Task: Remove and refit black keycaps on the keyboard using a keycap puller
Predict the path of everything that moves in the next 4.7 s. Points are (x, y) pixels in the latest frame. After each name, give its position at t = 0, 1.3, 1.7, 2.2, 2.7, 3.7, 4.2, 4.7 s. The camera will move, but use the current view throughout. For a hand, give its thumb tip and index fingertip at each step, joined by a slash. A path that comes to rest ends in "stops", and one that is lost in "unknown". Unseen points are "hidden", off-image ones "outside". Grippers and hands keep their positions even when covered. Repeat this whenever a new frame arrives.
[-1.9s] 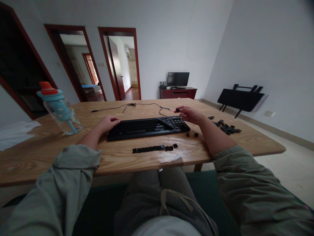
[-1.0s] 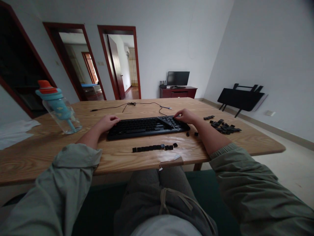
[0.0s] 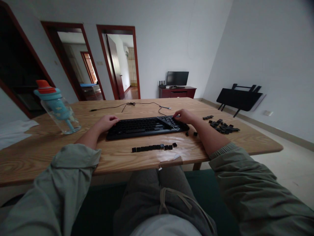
black keycap: hidden (214, 142) (213, 141) (174, 110) (175, 112) (197, 126) (198, 130) (198, 130)
right hand: (175, 119)/(174, 118) (220, 122)/(215, 123) (214, 145)/(212, 145) (175, 107)/(171, 110) (176, 110)/(174, 111) (197, 127)/(195, 126) unknown

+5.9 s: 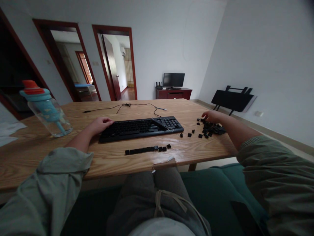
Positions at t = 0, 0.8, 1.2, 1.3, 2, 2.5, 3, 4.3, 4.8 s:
black keycap: (203, 119) (128, 122) (131, 125) (133, 126) (142, 131) (142, 132) (142, 131) (141, 121) (142, 123)
left hand: (114, 123)/(113, 125) (112, 124)/(112, 124) (112, 125)/(112, 124) (111, 125)/(111, 124) (111, 124)/(112, 124) (111, 124)/(112, 124) (111, 124)/(112, 124) (139, 124)/(140, 121) (140, 127)/(140, 124)
right hand: (207, 121)/(201, 119) (130, 127)/(126, 124) (132, 130)/(130, 125) (134, 130)/(131, 126) (145, 133)/(143, 133) (144, 133)/(142, 133) (145, 133)/(142, 133) (142, 122)/(145, 122) (141, 126)/(143, 123)

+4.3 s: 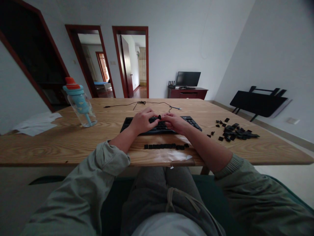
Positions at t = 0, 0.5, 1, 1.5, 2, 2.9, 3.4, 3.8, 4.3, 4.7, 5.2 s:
black keycap puller: hidden hidden hidden hidden hidden hidden (170, 121) (170, 112) stops
black keycap: (159, 117) (159, 119) (158, 129) (158, 128) (157, 129) (159, 129) hidden hidden hidden hidden hidden
left hand: (157, 120)/(158, 117) (157, 123)/(158, 120) (149, 120)/(149, 120) (155, 128)/(158, 127) (155, 130)/(158, 130) (149, 123)/(152, 122) (146, 120)/(148, 120) (157, 127)/(156, 126) (157, 129)/(158, 129) stops
right hand: (161, 118)/(163, 119) (160, 122)/(161, 120) (161, 130)/(158, 128) (161, 130)/(158, 130) (161, 130)/(159, 131) (162, 131)/(158, 130) (173, 127)/(175, 125) (165, 116)/(167, 113) (163, 116)/(166, 113) stops

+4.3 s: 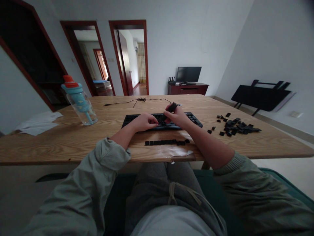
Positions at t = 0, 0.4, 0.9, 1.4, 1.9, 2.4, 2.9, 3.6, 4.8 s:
black keycap puller: (172, 109) (171, 108) (171, 109) (170, 113) (171, 108) (171, 117) (170, 112) (165, 111) (164, 107)
right hand: (163, 112)/(166, 110) (163, 112)/(167, 110) (162, 114)/(166, 111) (162, 119)/(165, 116) (162, 113)/(166, 111) (163, 122)/(164, 120) (158, 120)/(161, 121) (156, 119)/(159, 122) (154, 109)/(157, 111)

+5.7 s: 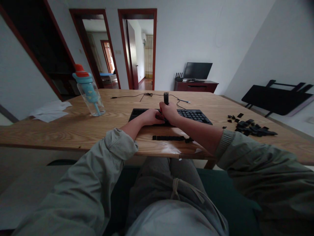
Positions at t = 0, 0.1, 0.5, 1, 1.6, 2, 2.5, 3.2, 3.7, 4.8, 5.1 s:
black keycap puller: (166, 100) (164, 101) (176, 92) (182, 92) (186, 94) (184, 111) stops
black keycap: hidden hidden hidden hidden hidden (168, 143) (170, 143) (171, 142) (169, 143) (169, 134) (170, 136)
left hand: (164, 124)/(164, 123) (164, 123)/(164, 123) (165, 122)/(164, 119) (168, 116)/(164, 115) (161, 113)/(160, 112) (155, 110)/(155, 109) stops
right hand: (160, 105)/(161, 109) (158, 105)/(160, 110) (166, 97)/(169, 100) (169, 94)/(172, 99) (177, 99)/(179, 98) (182, 115)/(178, 111) (173, 147)/(171, 142) (174, 138)/(174, 142) (173, 141)/(172, 144) (173, 136)/(170, 134) (172, 138)/(171, 138)

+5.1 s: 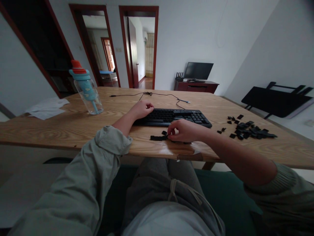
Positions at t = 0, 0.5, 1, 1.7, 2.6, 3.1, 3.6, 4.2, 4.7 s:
right hand: (171, 138)/(170, 138) (172, 135)/(171, 137) (177, 141)/(174, 140) (166, 136)/(164, 138) (179, 132)/(176, 133) (179, 139)/(176, 139) (176, 141)/(173, 139) (178, 135)/(174, 135) (183, 139)/(181, 140)

